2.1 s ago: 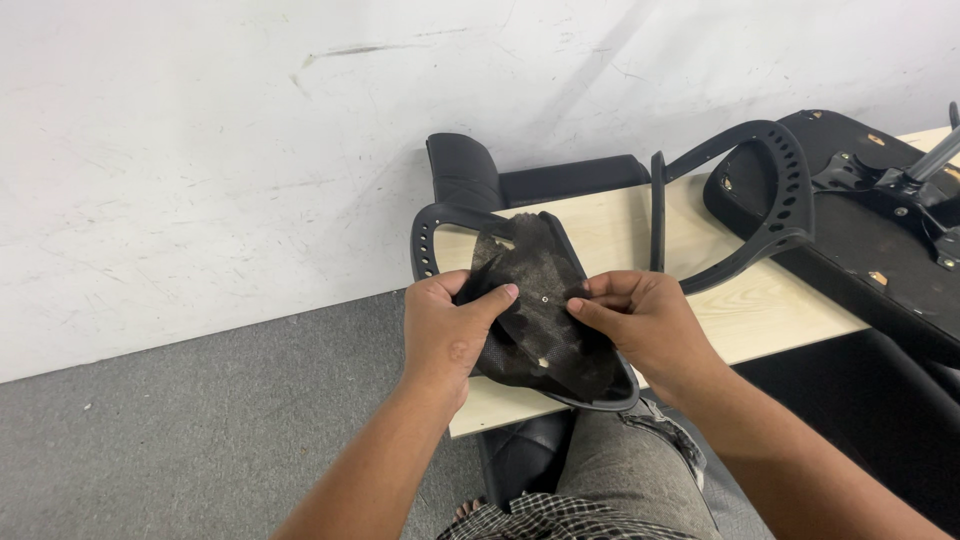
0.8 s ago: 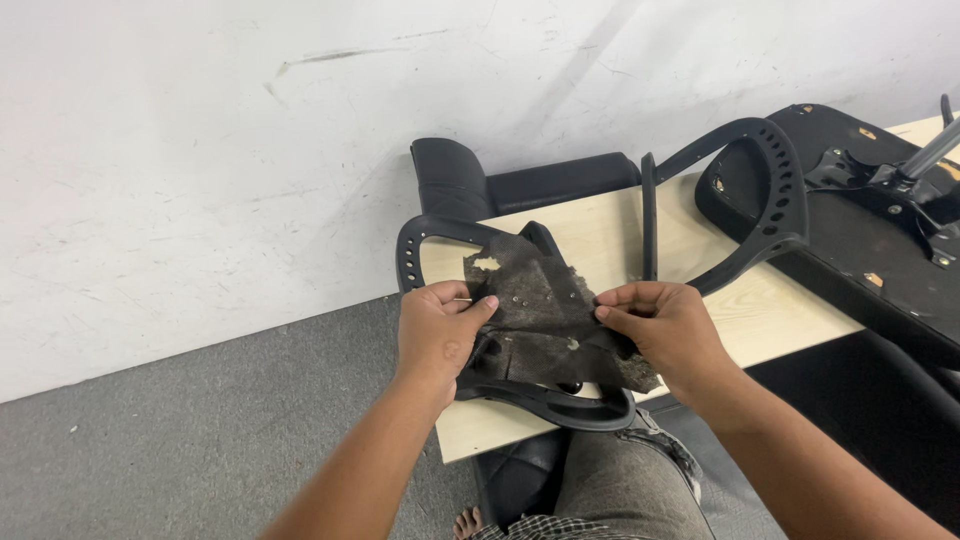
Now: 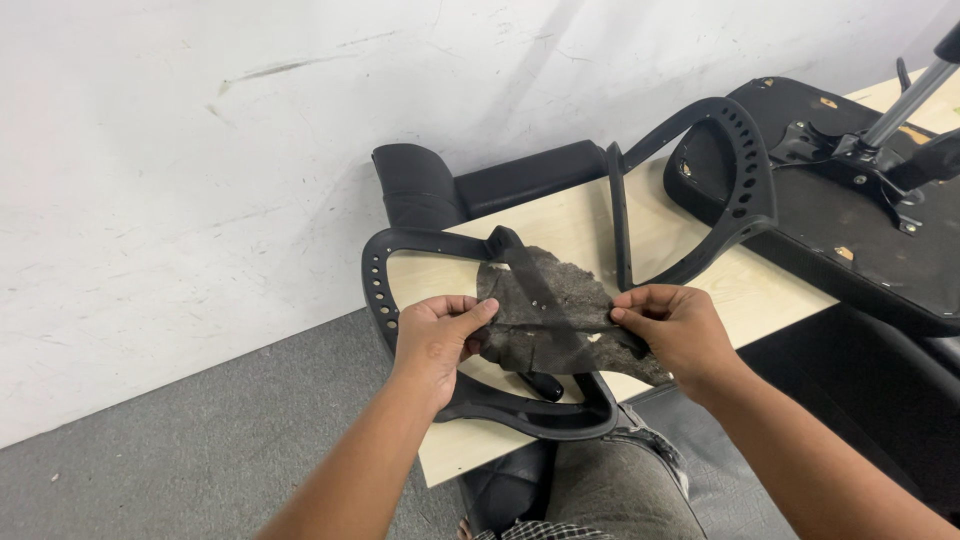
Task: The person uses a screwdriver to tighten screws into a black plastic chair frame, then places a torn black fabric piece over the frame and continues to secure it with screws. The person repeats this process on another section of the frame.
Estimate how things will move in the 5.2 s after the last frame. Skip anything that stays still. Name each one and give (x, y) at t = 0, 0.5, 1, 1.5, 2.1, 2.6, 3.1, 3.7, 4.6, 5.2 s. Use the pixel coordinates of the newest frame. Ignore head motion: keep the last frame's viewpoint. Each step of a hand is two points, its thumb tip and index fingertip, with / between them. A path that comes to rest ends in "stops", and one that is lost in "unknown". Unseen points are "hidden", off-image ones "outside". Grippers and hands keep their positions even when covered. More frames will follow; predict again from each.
torn black fabric piece: (552, 315) (598, 308) (616, 306) (591, 284) (558, 272) stops
black plastic chair armrest frame: (483, 330) (483, 330) (483, 330) (483, 330) (483, 330) (483, 330) (474, 335) (479, 331) (486, 330) (503, 345)
black-handled screwdriver: (538, 382) (538, 382) (538, 382) (538, 382) (538, 382) (498, 349) (506, 357) (498, 364) (498, 382) (518, 389)
left hand: (496, 304)/(486, 313) (534, 306)/(526, 296) (533, 313)/(517, 302) (504, 321)/(491, 310) (478, 336)/(454, 337) (452, 392)/(438, 373) (447, 370)/(424, 367) (401, 345)/(381, 329) (430, 348)/(422, 360) (439, 373)/(423, 393)
right hand: (614, 312)/(609, 310) (644, 314)/(640, 314) (645, 325)/(646, 326) (618, 302)/(631, 318) (613, 325)/(619, 322) (535, 393)/(523, 355) (544, 394)/(537, 359) (550, 394)/(549, 367) (517, 401)/(550, 388) (546, 412)/(569, 404)

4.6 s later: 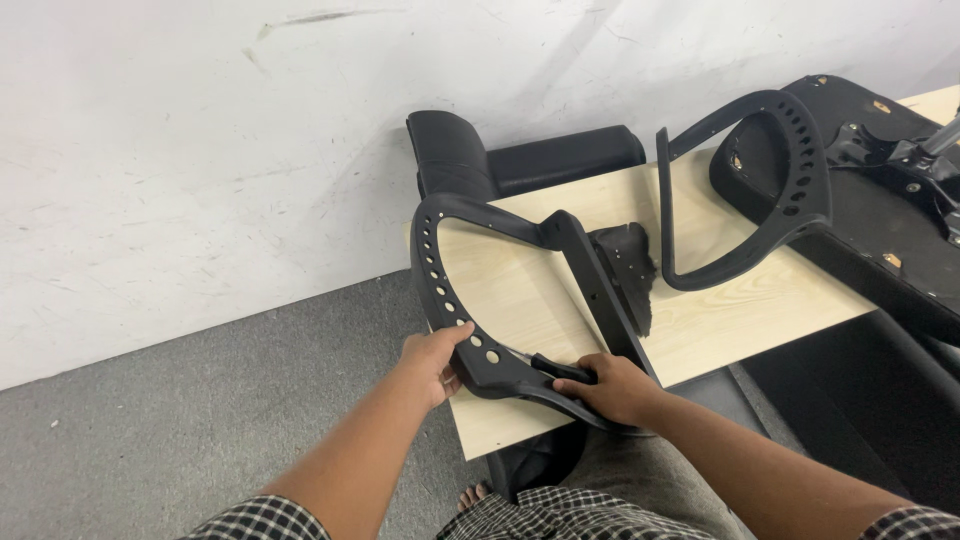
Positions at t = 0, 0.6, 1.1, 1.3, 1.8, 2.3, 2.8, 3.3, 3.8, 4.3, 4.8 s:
black plastic chair armrest frame: (528, 312) (548, 330) (556, 323) (550, 320) (552, 322) (552, 319) (548, 319) (553, 325) (562, 330) stops
black-handled screwdriver: (543, 364) (570, 376) (597, 349) (607, 340) (567, 346) (574, 344) (615, 333) (562, 316) (533, 311) (519, 310) (517, 306)
left hand: (468, 325)/(455, 337) (480, 351)/(455, 370) (489, 361)/(441, 335) (492, 360)/(407, 306) (470, 347)/(439, 293) (483, 355)/(440, 299) (483, 361)/(439, 299) (494, 375)/(447, 311) (498, 385)/(456, 315) stops
right hand: (553, 386)/(582, 375) (590, 399)/(607, 393) (620, 372)/(633, 355) (624, 364)/(644, 352) (585, 372)/(600, 369) (589, 359)/(600, 342) (630, 337)/(643, 322) (573, 325)/(583, 302) (539, 316)/(550, 294) (520, 305)/(543, 285) (520, 294)/(544, 279)

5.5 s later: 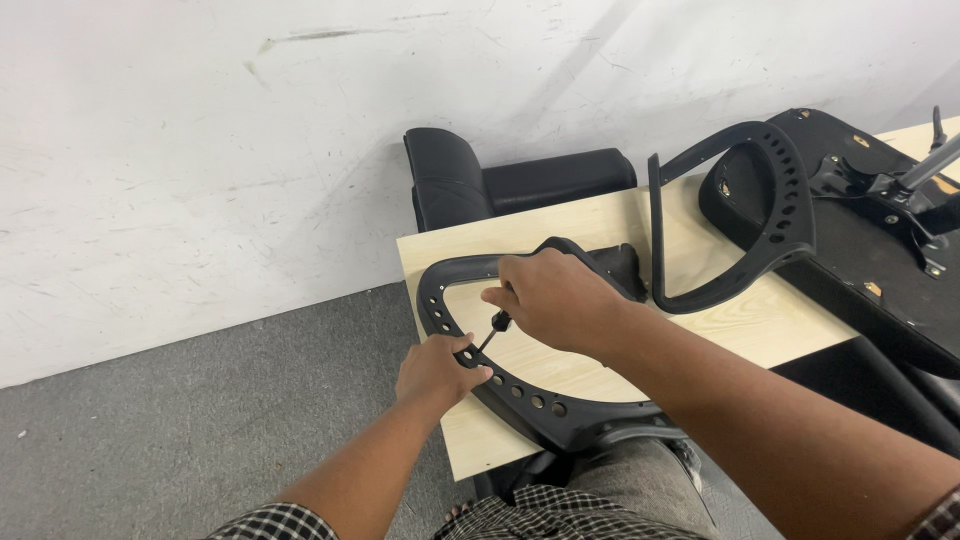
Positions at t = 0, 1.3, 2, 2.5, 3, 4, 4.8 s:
black-handled screwdriver: (501, 321) (497, 312) (503, 303) (485, 311) (483, 312) stops
left hand: (491, 378)/(467, 342) (490, 397)/(464, 338) (492, 399)/(463, 340) (488, 397)/(463, 339) (487, 405)/(463, 338) (486, 390)/(465, 347) (490, 403)/(464, 353)
right hand: (495, 297)/(523, 301) (509, 309)/(497, 301) (505, 300)/(502, 274) (499, 306)/(490, 299) (484, 295)/(488, 289) (482, 303)/(481, 298) (467, 292)/(492, 289)

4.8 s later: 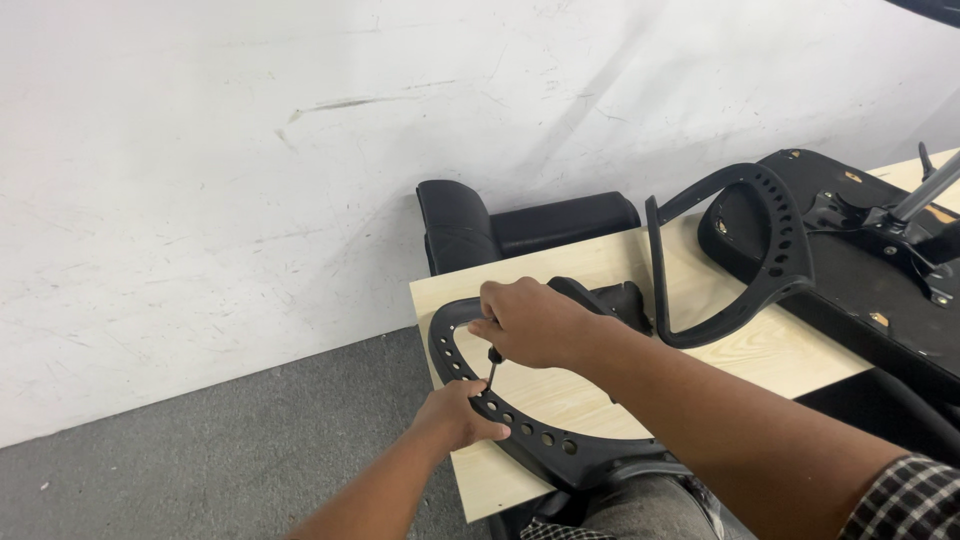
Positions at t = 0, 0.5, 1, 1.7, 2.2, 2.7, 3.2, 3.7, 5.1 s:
black-handled screwdriver: (495, 355) (497, 352) (497, 370) (491, 354) (492, 361) (493, 355) (491, 362) (495, 350) (536, 349)
left hand: (505, 439)/(479, 389) (497, 415)/(462, 366) (514, 417)/(452, 368) (502, 428)/(470, 376) (497, 423)/(456, 356) (465, 377)/(459, 388) (460, 382)/(459, 395) (456, 365)/(463, 392) (466, 364)/(470, 384)
right hand: (482, 329)/(505, 326) (506, 343)/(496, 341) (468, 349)/(500, 336) (509, 350)/(492, 339) (472, 334)/(495, 325) (502, 356)/(493, 337) (473, 333)/(504, 328) (478, 324)/(504, 320) (541, 354)/(543, 340)

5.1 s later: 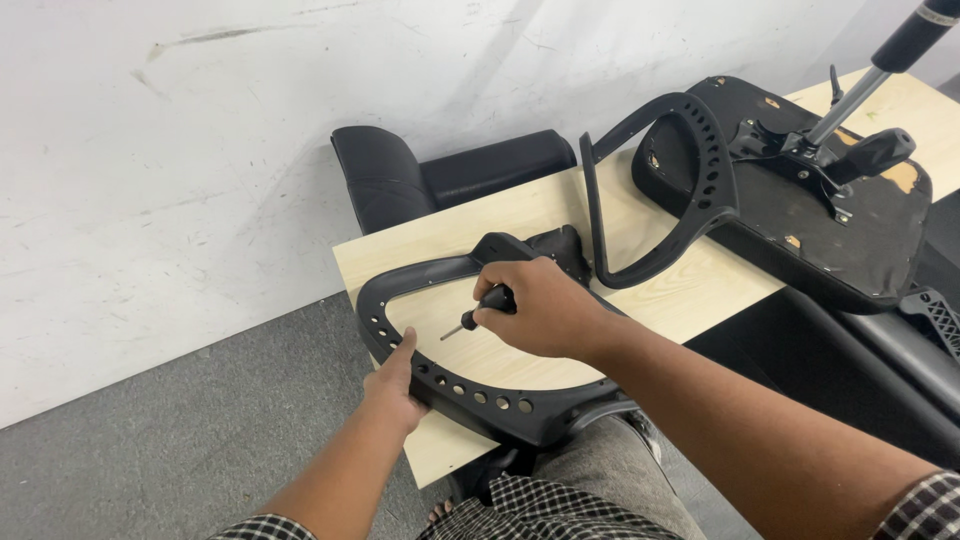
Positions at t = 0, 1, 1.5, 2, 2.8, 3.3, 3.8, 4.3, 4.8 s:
torn black fabric piece: (559, 251) (559, 251) (559, 251) (559, 251) (560, 283) (557, 257) (559, 214) (509, 257) (479, 303)
black plastic chair armrest frame: (504, 339) (522, 351) stops
black-handled screwdriver: (478, 314) (506, 342) (501, 336) (527, 357) stops
left hand: (411, 332)/(418, 352) (440, 370)/(437, 369) (453, 345)/(443, 344) (491, 306)/(497, 317) (480, 286)/(482, 304) (478, 274)/(482, 290) (508, 239)/(488, 240) (497, 241)/(491, 246) (449, 262)/(458, 271)
right hand: (485, 318)/(486, 302) (534, 369)/(534, 341) (518, 344)/(519, 321) (500, 315)/(496, 310) (565, 278)/(565, 279) (562, 248)/(568, 246) (580, 197)/(583, 203) (522, 218)/(528, 229) (493, 251)/(497, 259)

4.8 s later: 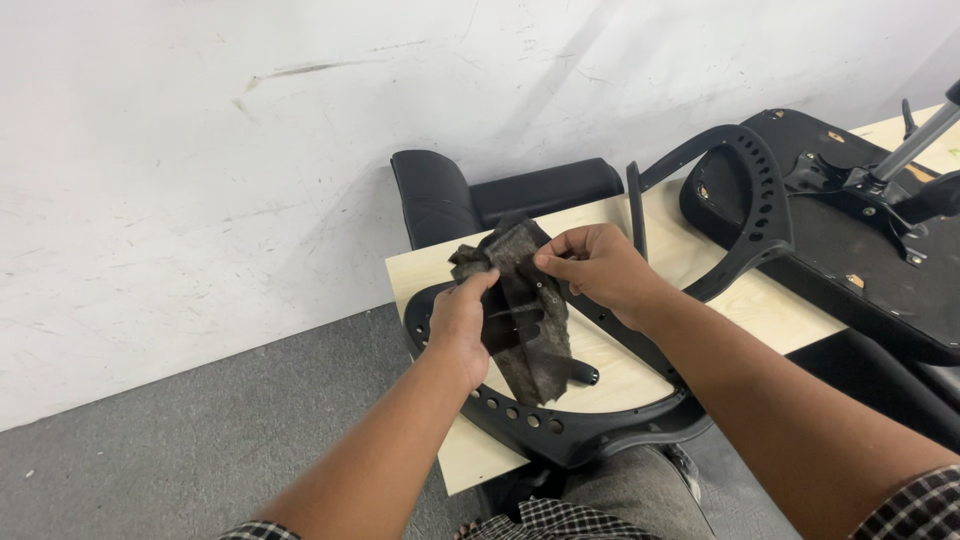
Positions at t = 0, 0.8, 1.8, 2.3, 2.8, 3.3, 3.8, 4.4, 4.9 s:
torn black fabric piece: (521, 307) (518, 321) (519, 325) (520, 327) (519, 339) (514, 358) (512, 337) (518, 338) (515, 326)
left hand: (494, 268)/(502, 278) (512, 317)/(510, 308) (530, 311)/(495, 317) (532, 306)/(523, 313) (530, 316)/(506, 321) (524, 335)/(494, 339) (522, 321)/(474, 318) (523, 322)/(495, 330) (524, 312)/(517, 318)
right hand: (536, 260)/(539, 268) (530, 303)/(539, 295) (539, 315)/(541, 309) (541, 309)/(542, 302) (539, 320)/(542, 315) (530, 337)/(535, 331) (530, 324)/(532, 315) (536, 320)/(530, 312) (532, 307)/(529, 281)

